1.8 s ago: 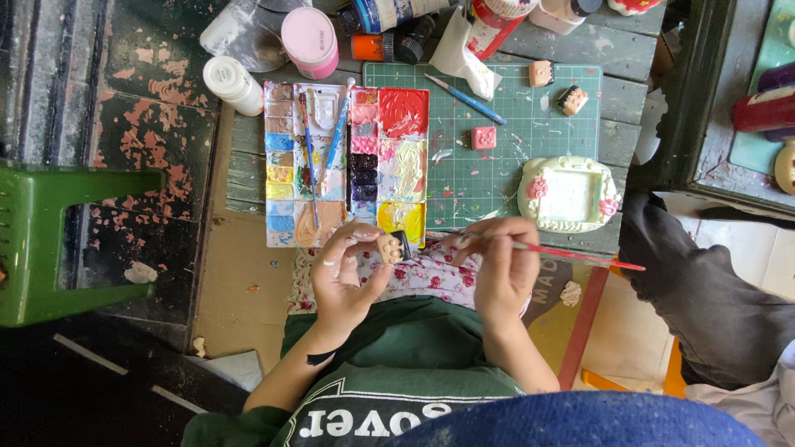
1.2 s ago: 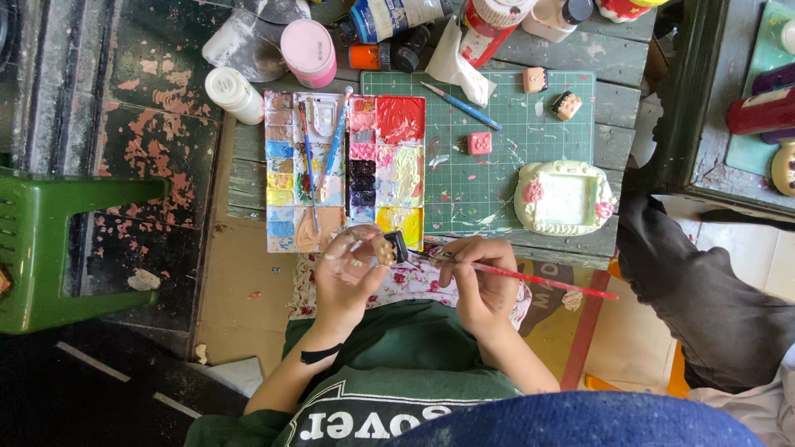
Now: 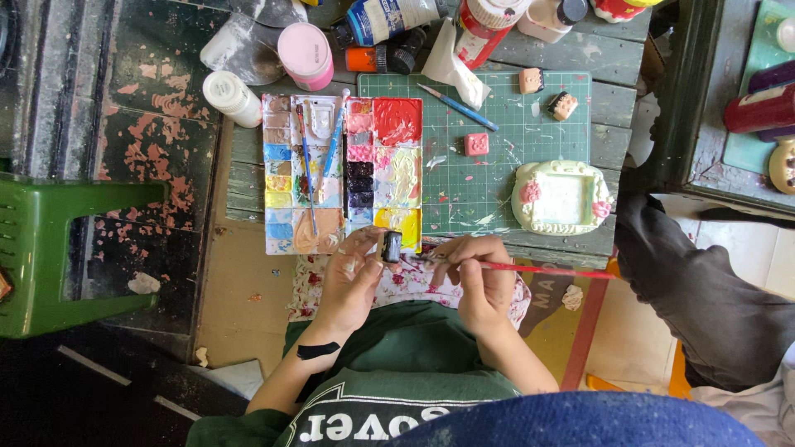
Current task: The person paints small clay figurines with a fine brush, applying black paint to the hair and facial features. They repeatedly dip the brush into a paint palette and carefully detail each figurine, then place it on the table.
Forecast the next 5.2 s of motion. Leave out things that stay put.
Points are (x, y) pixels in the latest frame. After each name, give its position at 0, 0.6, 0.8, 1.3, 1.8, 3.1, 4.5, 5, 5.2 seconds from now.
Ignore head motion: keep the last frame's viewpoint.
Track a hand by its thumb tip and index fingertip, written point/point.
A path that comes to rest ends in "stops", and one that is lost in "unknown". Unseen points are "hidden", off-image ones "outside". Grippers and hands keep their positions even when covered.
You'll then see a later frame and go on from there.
red-handled fine paintbrush: (514, 267) (521, 243) (523, 246) (584, 280) (657, 306) (572, 260) (472, 262) (486, 266) (482, 272)
small black-haired clay head figurine: (390, 246) (394, 248) (393, 246) (466, 165) (520, 128) (533, 115) stops
small black-haired clay head figurine: (530, 81) (530, 81) (530, 81) (530, 81) (530, 81) (458, 183) (430, 252) stops
left hand: (375, 265)/(377, 233) (373, 261)/(394, 238) (370, 252)/(398, 242) (447, 179)/(437, 149) (503, 144)/(502, 116) (433, 207)/(434, 171) (417, 275)/(411, 236) stops
right hand: (468, 261)/(461, 257) (486, 231)/(478, 229) (490, 233)/(486, 229) (567, 250)/(568, 237) (655, 275)/(667, 270) (544, 240)/(545, 238) (434, 259)/(463, 246) (440, 259)/(479, 256) (440, 254)/(474, 261)

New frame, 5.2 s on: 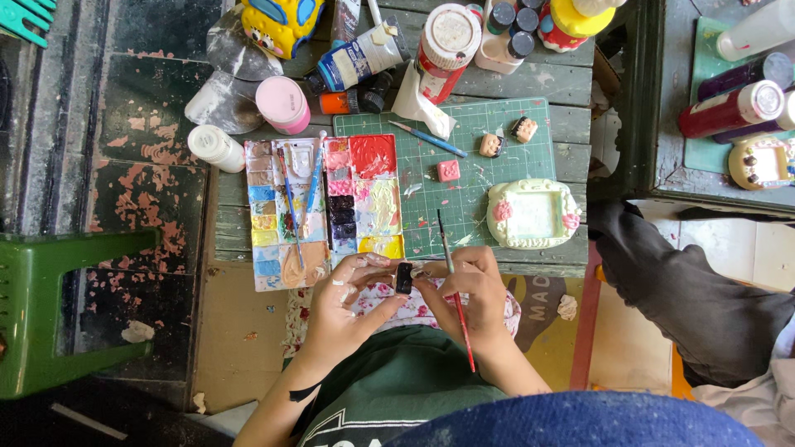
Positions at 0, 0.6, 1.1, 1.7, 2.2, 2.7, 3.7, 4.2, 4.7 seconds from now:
red-handled fine paintbrush: (456, 291) (484, 228) (415, 205) (407, 210) (404, 215) (446, 233) (456, 246) stops
small black-haired clay head figurine: (405, 278) (279, 247) (237, 258) (279, 251) (291, 248) (342, 254) (366, 264) stops
left hand: (401, 302)/(388, 264) (291, 268)/(254, 245) (252, 278)/(201, 259) (270, 264)/(275, 240) (282, 260)/(289, 240) (329, 265)/(342, 245) (354, 277)/(366, 250) stops
right hand: (417, 277)/(446, 281) (480, 221)/(485, 212) (387, 206)/(390, 205) (382, 209)/(383, 206) (379, 213)/(379, 208) (422, 228)/(423, 226) (434, 243)/(433, 241) (444, 232)/(442, 232) (444, 241)/(442, 242)

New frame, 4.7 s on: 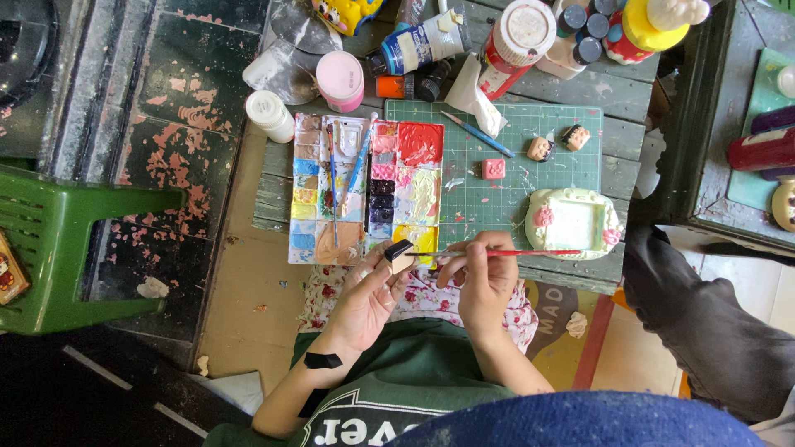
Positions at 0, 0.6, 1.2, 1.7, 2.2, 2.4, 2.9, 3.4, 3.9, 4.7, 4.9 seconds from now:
red-handled fine paintbrush: (492, 253) (484, 258) (491, 252) (496, 249) (484, 260) (483, 258) (502, 247) (494, 249) (490, 254) (485, 249) (506, 242)
left hand: (386, 267)/(396, 242) (387, 269)/(398, 240) (382, 271)/(394, 245) (381, 272)/(393, 246) (384, 272)/(394, 246) (384, 274)/(394, 246) (378, 272)/(389, 246) (379, 271)/(388, 246) (370, 270)/(374, 244) stops
right hand: (478, 246)/(475, 246) (467, 251)/(463, 252) (473, 244)/(469, 245) (480, 238)/(478, 240) (462, 254)/(459, 253) (463, 253)/(460, 251) (485, 238)/(483, 238) (477, 241)/(475, 243) (474, 246)/(472, 245) (466, 243)/(464, 243) (492, 232)/(490, 233)

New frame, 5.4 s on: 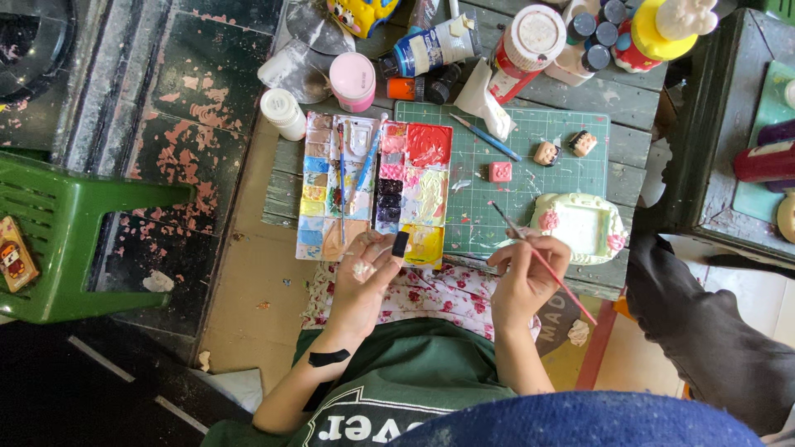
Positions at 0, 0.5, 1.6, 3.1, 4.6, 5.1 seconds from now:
red-handled fine paintbrush: (544, 263) (514, 259) (513, 270) (546, 283) (532, 274) (532, 273)
small black-haired clay head figurine: (399, 245) (394, 237) (412, 231) (441, 261) stops
left hand: (396, 265)/(382, 238) (394, 250)/(367, 233) (407, 244)/(392, 231) (434, 270)/(441, 249) stops
right hand: (524, 244)/(535, 244) (499, 243)/(499, 240) (490, 254)/(494, 254) (512, 274)/(501, 277) (496, 265)/(485, 273) (496, 265)/(485, 273)

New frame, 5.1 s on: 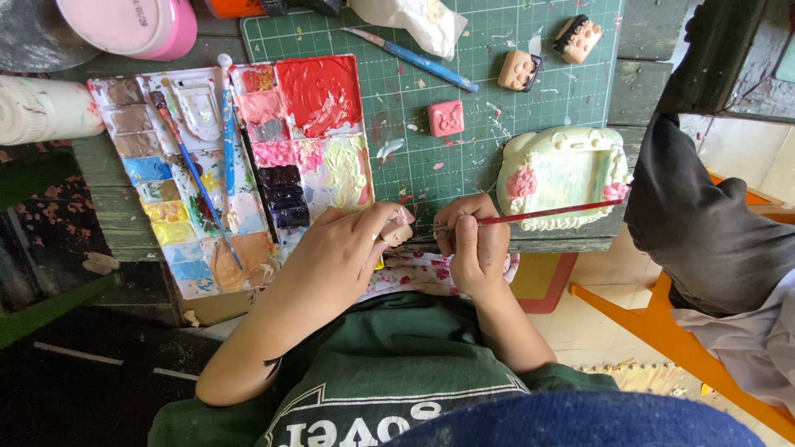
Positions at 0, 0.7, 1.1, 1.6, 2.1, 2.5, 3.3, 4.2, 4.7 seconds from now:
red-handled fine paintbrush: (513, 217) (513, 217) (512, 216) (512, 218) (527, 254) (515, 246) (573, 274) (582, 273) (587, 274)
small black-haired clay head figurine: (397, 231) (398, 232) (397, 234) (396, 233) (386, 240) (392, 222) (513, 10) outside outside
left hand: (390, 244)/(396, 218) (389, 246)/(395, 221) (390, 247)/(394, 221) (390, 245)/(395, 222) (376, 248)/(369, 210) (378, 231)/(367, 193) (483, 38)/outside (510, 67)/(531, 33) (541, 71)/(572, 12)
right hand: (467, 216)/(456, 221) (463, 214)/(452, 220) (461, 212)/(451, 221) (462, 211)/(452, 218) (504, 238)/(503, 222) (488, 222)/(489, 213) (570, 259)/(576, 248) (586, 257)/(593, 247) (591, 252)/(595, 242)

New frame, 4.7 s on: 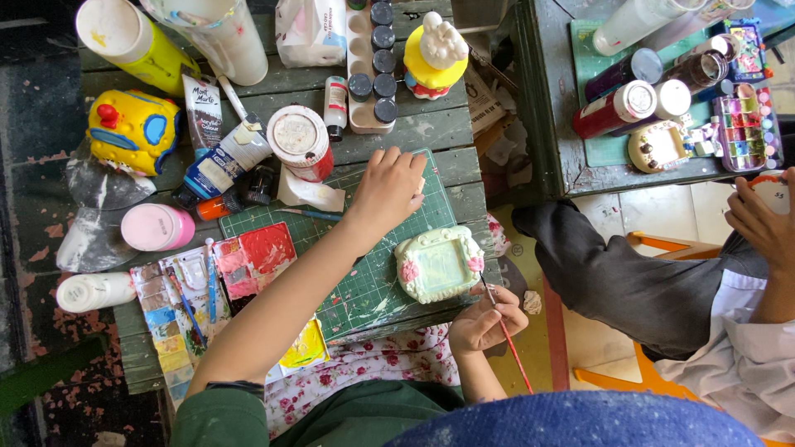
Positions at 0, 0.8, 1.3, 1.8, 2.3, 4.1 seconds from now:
red-handled fine paintbrush: (506, 332) (507, 331) (516, 328) (521, 318) (516, 319) hidden
small clay head figurine with black fringe: (419, 185) (415, 173) (355, 300) (357, 300) (359, 303) (352, 281)
left hand: (422, 198)/(423, 164) (425, 184)/(425, 165) (356, 311)/(351, 278) (367, 323)/(351, 284) (368, 316)/(351, 281) (178, 349)/(174, 345)
right hand: (499, 312)/(504, 304) (498, 308)/(502, 300) (504, 305)/(511, 298) (513, 298)/(521, 292) (504, 295)/(512, 291) outside

